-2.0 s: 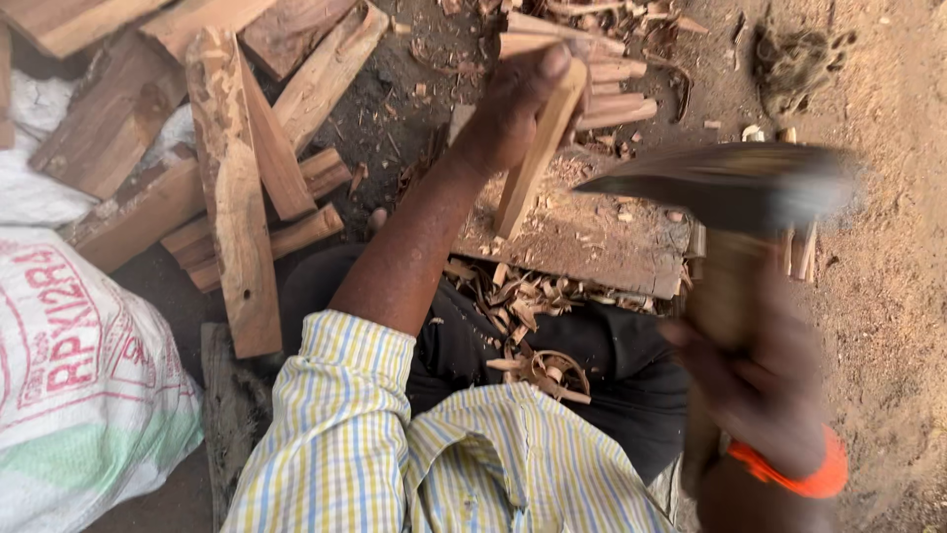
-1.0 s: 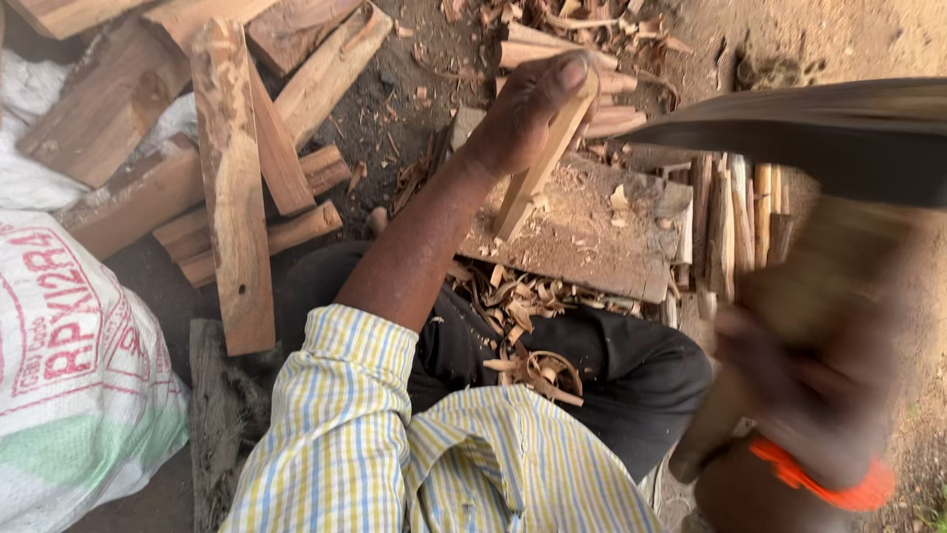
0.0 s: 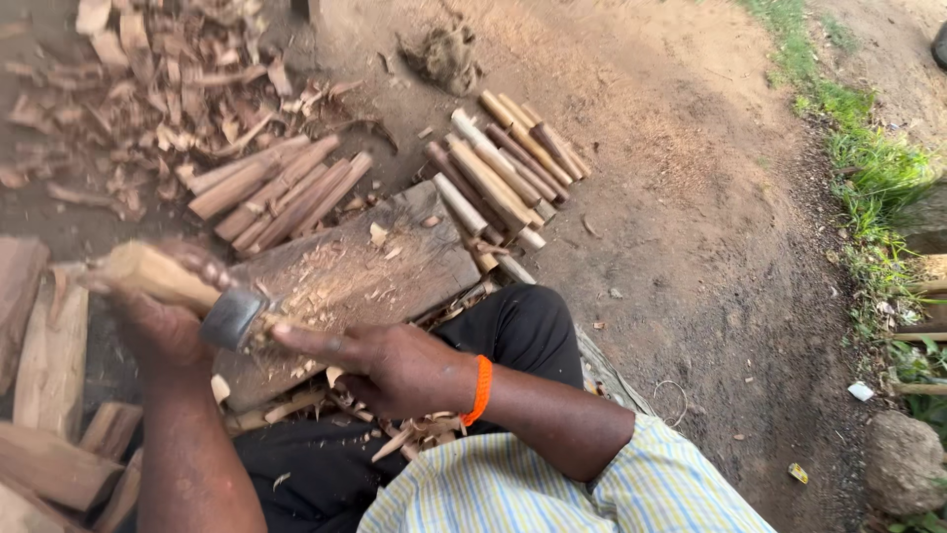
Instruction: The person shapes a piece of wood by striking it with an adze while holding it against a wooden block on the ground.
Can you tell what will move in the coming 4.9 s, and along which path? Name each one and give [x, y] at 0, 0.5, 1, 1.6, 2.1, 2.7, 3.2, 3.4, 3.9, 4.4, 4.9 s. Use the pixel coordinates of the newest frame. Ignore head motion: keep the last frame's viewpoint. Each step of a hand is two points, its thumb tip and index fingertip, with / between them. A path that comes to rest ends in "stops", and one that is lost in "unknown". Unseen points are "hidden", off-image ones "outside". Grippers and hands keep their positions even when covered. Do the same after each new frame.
left hand: [99, 273]/[200, 264] [212, 228]/[278, 219] [208, 232]/[269, 197] [186, 234]/[219, 168] [217, 222]/[272, 189] [218, 211]/[247, 165] [200, 221]/[255, 194] [199, 223]/[257, 194] [186, 227]/[227, 181] [193, 232]/[276, 209] [199, 229]/[279, 224]
right hand: [349, 380]/[284, 329] [424, 329]/[400, 287] [411, 330]/[374, 259] [464, 294]/[421, 264] [427, 319]/[389, 247] [427, 333]/[397, 321] [445, 322]/[417, 260] [417, 341]/[356, 369] [410, 350]/[368, 320] [441, 318]/[392, 241] [452, 306]/[416, 235]

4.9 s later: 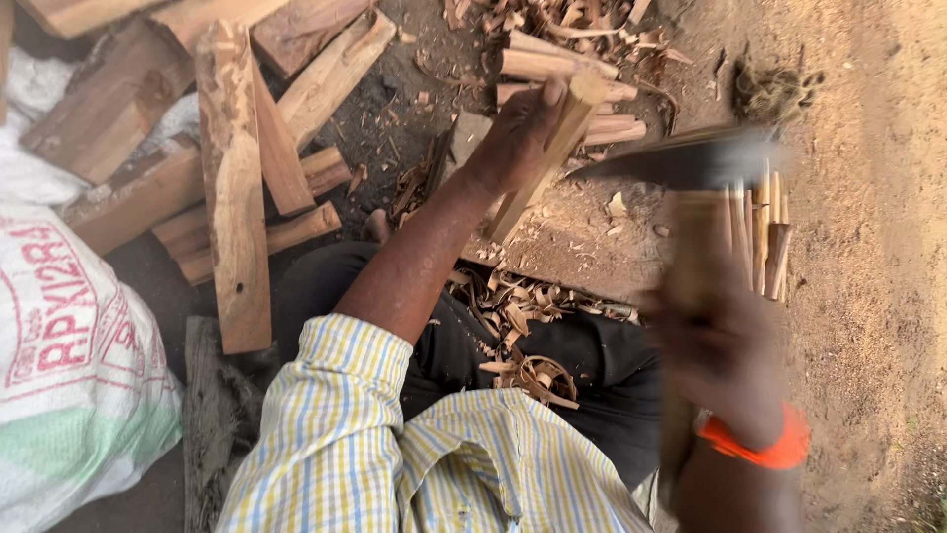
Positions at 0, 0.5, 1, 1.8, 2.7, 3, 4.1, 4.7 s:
left hand: [552, 87]/[581, 130] [546, 92]/[578, 130] [560, 92]/[601, 80] [543, 79]/[598, 54] [529, 79]/[572, 101] [540, 73]/[593, 67] [534, 70]/[581, 59] [480, 29]/[513, 29]
right hand: [670, 317]/[715, 242] [637, 311]/[679, 227] [631, 316]/[663, 238] [661, 314]/[703, 239] [650, 310]/[693, 248] [577, 308]/[583, 232] [571, 322]/[576, 252] [583, 311]/[607, 247]

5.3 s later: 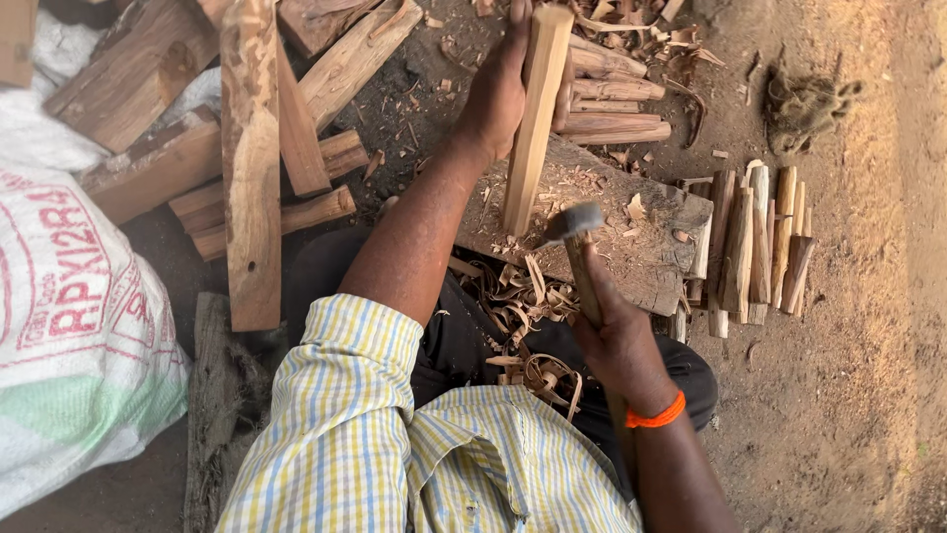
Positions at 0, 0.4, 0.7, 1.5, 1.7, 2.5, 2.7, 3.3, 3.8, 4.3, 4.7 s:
left hand: [510, 20]/[566, 75] [552, 76]/[590, 124] [581, 106]/[607, 78] [535, 39]/[574, 80] [503, 33]/[536, 63] [537, 47]/[585, 74] [547, 56]/[597, 78] [565, 80]/[620, 63] [544, 58]/[581, 117] [562, 97]/[568, 140] [570, 95]/[600, 123]
right hand: [579, 316]/[593, 245] [712, 330]/[877, 247] [660, 315]/[709, 226] [587, 274]/[638, 192] [588, 261]/[643, 180] [565, 311]/[579, 239] [647, 308]/[685, 225] [625, 296]/[700, 212] [629, 317]/[643, 234] [617, 306]/[660, 224] [626, 300]/[661, 225]

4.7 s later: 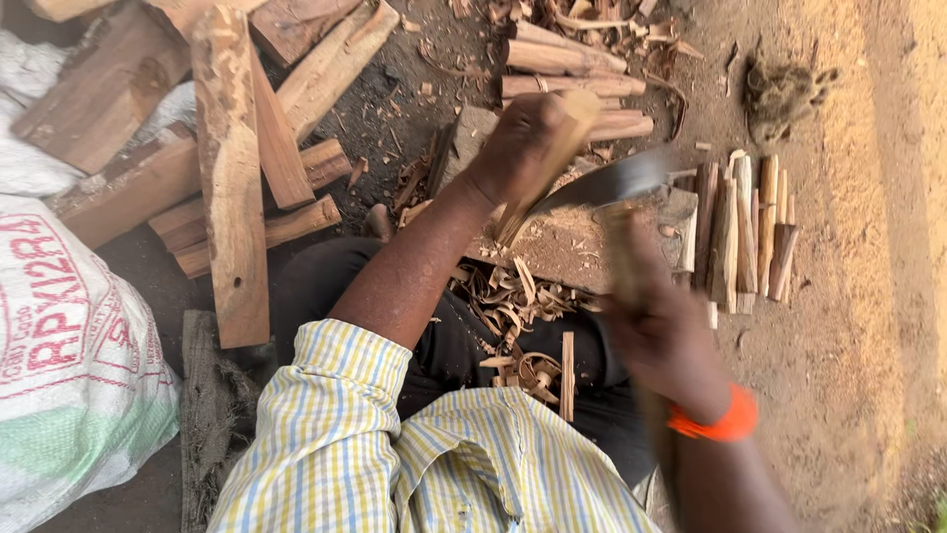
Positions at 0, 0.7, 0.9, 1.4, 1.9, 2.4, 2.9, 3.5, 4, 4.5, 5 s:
left hand: [560, 104]/[591, 128] [542, 94]/[569, 104] [536, 103]/[560, 136] [540, 89]/[542, 124] [556, 93]/[621, 81] [550, 56]/[584, 95] [523, 79]/[562, 108] [543, 76]/[573, 111] [525, 69]/[565, 97] [525, 81]/[573, 73] [524, 61]/[572, 113]
right hand: [624, 306]/[656, 230] [653, 307]/[689, 233] [682, 327]/[736, 269] [672, 314]/[690, 287] [676, 325]/[721, 268] [658, 307]/[700, 231] [669, 309]/[724, 241] [671, 321]/[768, 246] [618, 303]/[667, 233] [567, 303]/[598, 232] [604, 311]/[625, 229]

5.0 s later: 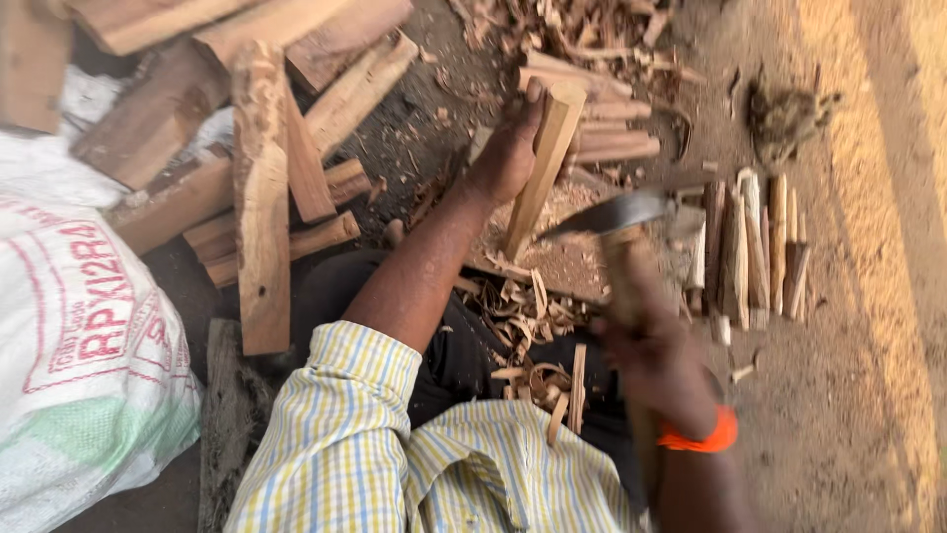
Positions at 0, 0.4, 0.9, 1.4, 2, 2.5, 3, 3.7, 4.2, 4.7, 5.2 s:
left hand: [526, 93]/[574, 139] [542, 111]/[586, 135] [543, 108]/[591, 117] [565, 140]/[568, 85] [546, 108]/[594, 126] [539, 101]/[583, 137] [534, 101]/[580, 132] [519, 90]/[563, 104] [508, 89]/[556, 98] [521, 86]/[573, 105] [546, 108]/[590, 137]
right hand: [609, 330]/[627, 249] [622, 315]/[630, 250] [600, 323]/[614, 253] [630, 317]/[671, 240] [594, 321]/[623, 244] [576, 329]/[597, 254] [582, 334]/[601, 260] [632, 324]/[673, 244] [599, 321]/[625, 247] [619, 325]/[612, 274] [652, 312]/[685, 238]

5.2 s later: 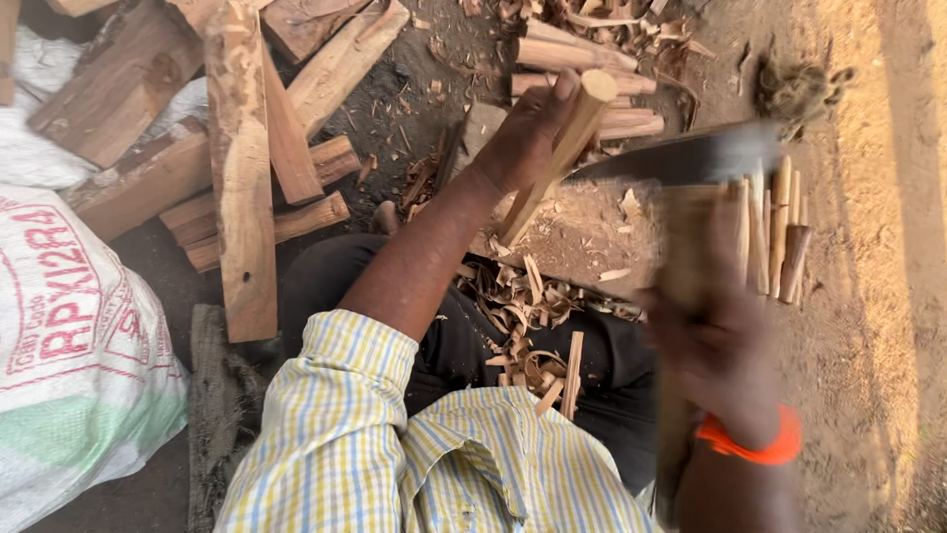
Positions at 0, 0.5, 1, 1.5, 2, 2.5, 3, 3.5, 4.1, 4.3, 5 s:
left hand: [556, 81]/[599, 115] [576, 68]/[600, 122] [589, 80]/[627, 91] [562, 68]/[616, 54] [564, 67]/[605, 88] [564, 60]/[609, 73] [557, 65]/[601, 55] [575, 68]/[605, 58] [574, 88]/[583, 47] [561, 75]/[574, 46] [573, 97]/[576, 95]
right hand: [658, 302]/[698, 226] [639, 302]/[683, 227] [632, 299]/[671, 216] [620, 297]/[652, 225] [598, 304]/[624, 223] [575, 305]/[598, 232] [562, 315]/[586, 241] [618, 328]/[669, 279] [565, 303]/[587, 228] [616, 319]/[640, 236] [599, 314]/[620, 249]

